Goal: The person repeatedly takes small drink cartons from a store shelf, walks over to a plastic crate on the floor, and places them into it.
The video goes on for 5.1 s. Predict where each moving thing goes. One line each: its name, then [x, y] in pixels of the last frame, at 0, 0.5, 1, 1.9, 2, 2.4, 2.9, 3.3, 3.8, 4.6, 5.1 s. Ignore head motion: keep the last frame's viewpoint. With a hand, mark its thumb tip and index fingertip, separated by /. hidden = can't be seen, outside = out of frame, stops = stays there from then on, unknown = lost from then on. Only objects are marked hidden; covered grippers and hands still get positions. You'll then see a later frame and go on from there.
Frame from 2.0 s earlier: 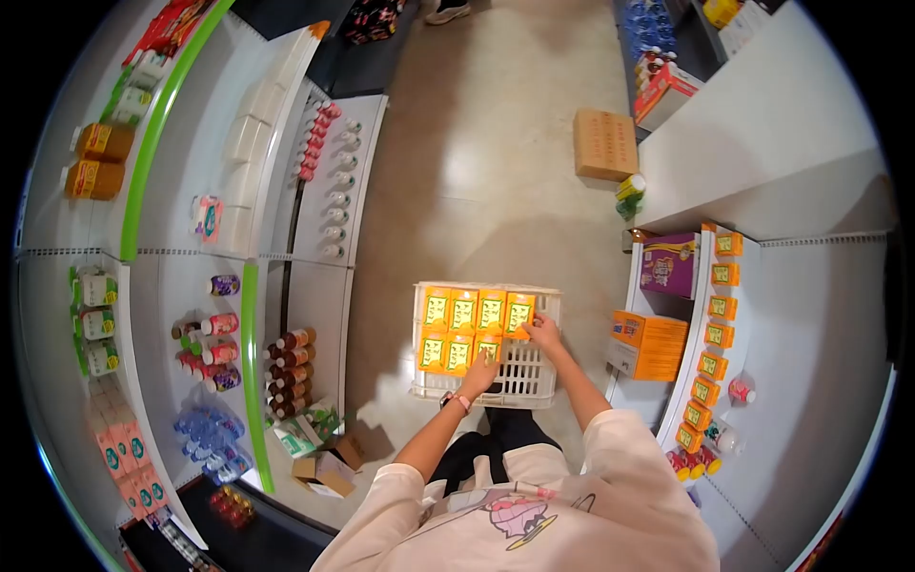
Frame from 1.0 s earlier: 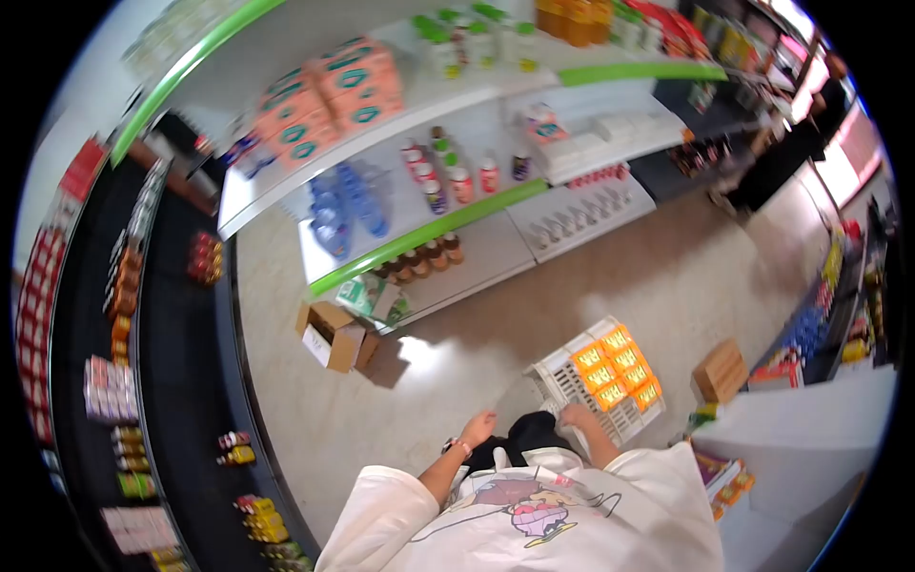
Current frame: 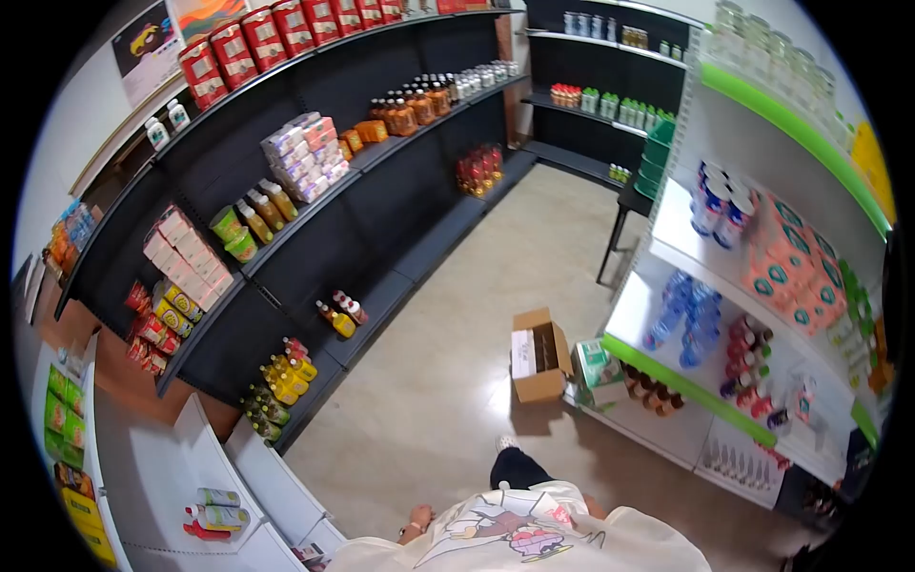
small orange drink cartons: [345, 149] [345, 149] [345, 149] [345, 149] [345, 149] [345, 149] [345, 149] [342, 147] [365, 152] [382, 159] [428, 187]
left hand: [432, 506]/[435, 509] [439, 422]/[438, 427] [403, 378]/[406, 385] [402, 191]/[405, 192] [405, 184]/[407, 185] [393, 151]/[389, 148] [354, 134]/[343, 127] [347, 140]/[340, 135] [370, 141]/[364, 138] [388, 141]/[383, 143] [436, 172]/[433, 172]
right hand: [574, 497]/[576, 498] [552, 393]/[551, 394] [521, 354]/[523, 355] [479, 264]/[480, 268] [471, 240]/[470, 243] [423, 153]/[421, 154] [370, 131]/[368, 132] [355, 144]/[352, 139] [372, 143]/[364, 138] [384, 143]/[374, 148] [426, 160]/[412, 170]

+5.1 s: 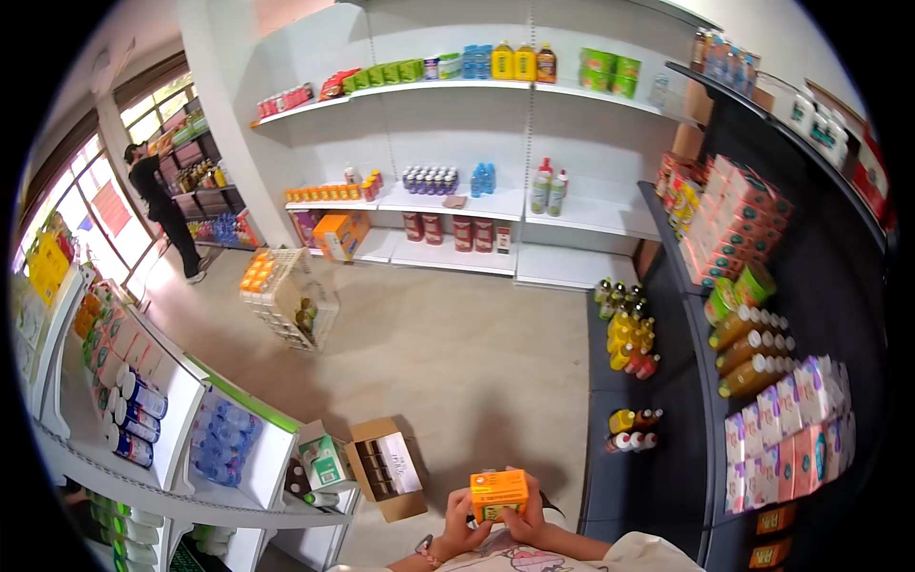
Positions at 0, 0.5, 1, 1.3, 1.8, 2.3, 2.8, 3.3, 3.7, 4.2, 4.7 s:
small orange drink cartons: [499, 495] [415, 373] [419, 296] [400, 258] [364, 222] [331, 199] [311, 209] [274, 233] [273, 252] [273, 256] [269, 262]
left hand: [491, 518]/[474, 490] [409, 369]/[390, 358] [420, 293]/[392, 279] [399, 256]/[376, 239] [362, 215]/[361, 211] [337, 190]/[329, 194] [313, 197]/[305, 209] [268, 229]/[270, 235] [274, 252]/[276, 252] [273, 251]/[276, 252] [304, 252]/[306, 257]
right hand: [500, 508]/[512, 472] [429, 388]/[426, 339] [412, 304]/[412, 259] [387, 264]/[392, 239] [360, 226]/[362, 199] [337, 194]/[330, 184] [316, 198]/[314, 207] [276, 228]/[277, 232] [275, 248]/[274, 249] [279, 252]/[276, 254] [301, 234]/[302, 236]

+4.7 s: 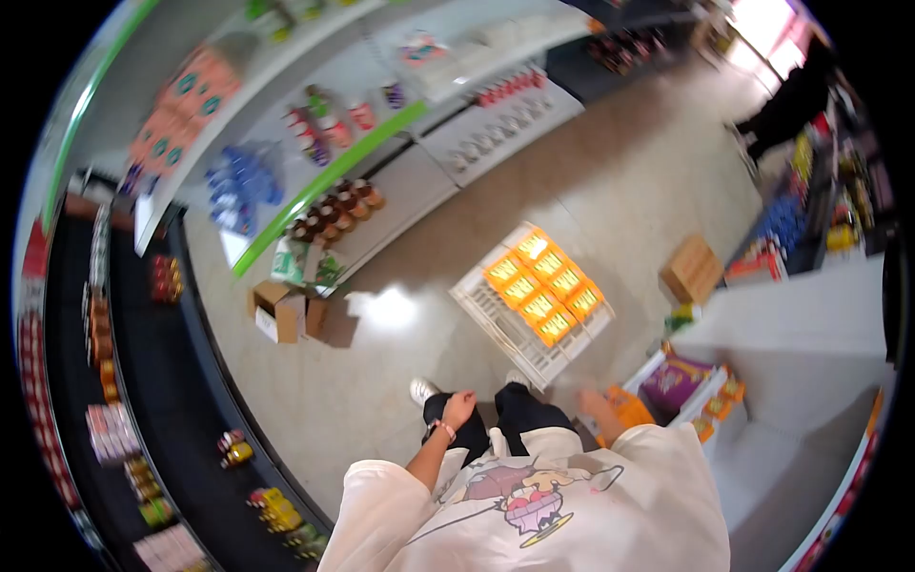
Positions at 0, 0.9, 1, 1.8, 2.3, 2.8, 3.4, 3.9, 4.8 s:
left hand: [472, 396]/[471, 392] [329, 481]/[336, 479] [329, 484]/[337, 482] [228, 423]/[233, 420] [237, 441]/[242, 444] [161, 387]/[163, 384] [116, 385]/[117, 390] [110, 407]/[113, 414] [108, 413]/[110, 428]
right hand: [577, 399]/[576, 397] [337, 409]/[335, 401] [348, 410]/[349, 403] [241, 345]/[245, 343] [230, 333]/[235, 331] [168, 358]/[171, 358] [109, 383]/[108, 385] [108, 403]/[103, 405] [100, 416]/[99, 427]

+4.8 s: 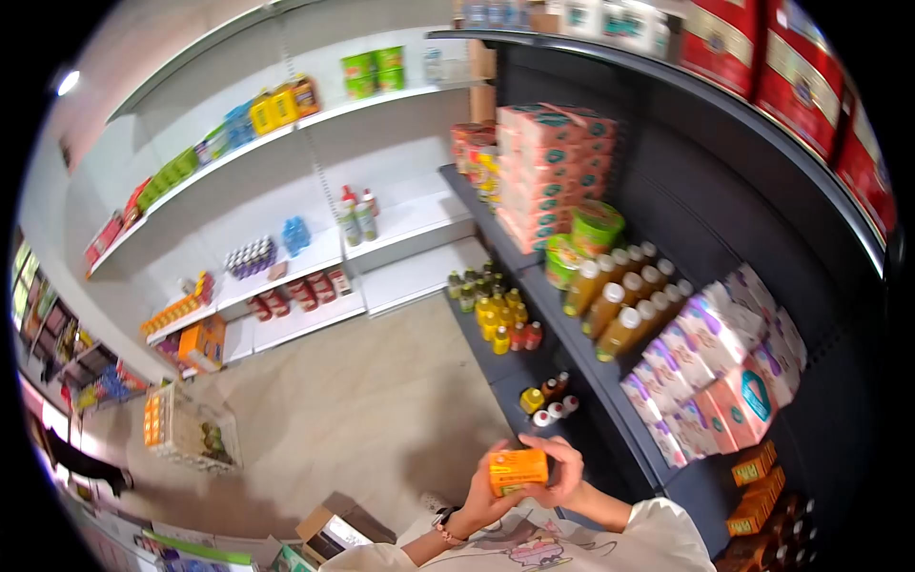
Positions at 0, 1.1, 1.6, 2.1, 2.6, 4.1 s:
small orange drink cartons: [518, 472] [252, 349] [226, 342] [157, 348] [143, 368] [147, 416]
left hand: [527, 489]/[503, 445] [239, 340]/[222, 332] [208, 330]/[195, 332] [146, 341]/[138, 345] [132, 359]/[130, 367] [152, 418]/[156, 419]
right hand: [519, 486]/[542, 444] [251, 348]/[246, 320] [223, 337]/[217, 322] [152, 342]/[147, 331] [133, 355]/[132, 354] [141, 410]/[141, 408]

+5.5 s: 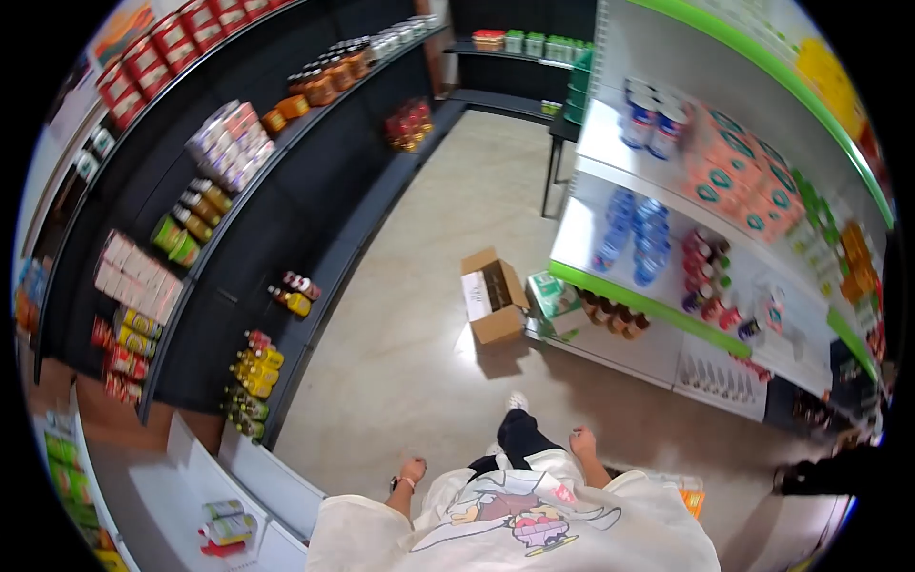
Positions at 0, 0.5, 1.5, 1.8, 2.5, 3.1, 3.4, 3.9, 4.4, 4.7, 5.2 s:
left hand: [424, 461]/[425, 462] [413, 389]/[414, 393] [336, 283]/[339, 289] [324, 215]/[328, 218] [290, 120]/[284, 119] [283, 127]/[275, 128] stops
right hand: [571, 435]/[575, 429] [530, 348]/[527, 347] [447, 235]/[448, 235] [388, 193]/[383, 190] [310, 110]/[304, 109] [288, 122]/[285, 117] stops

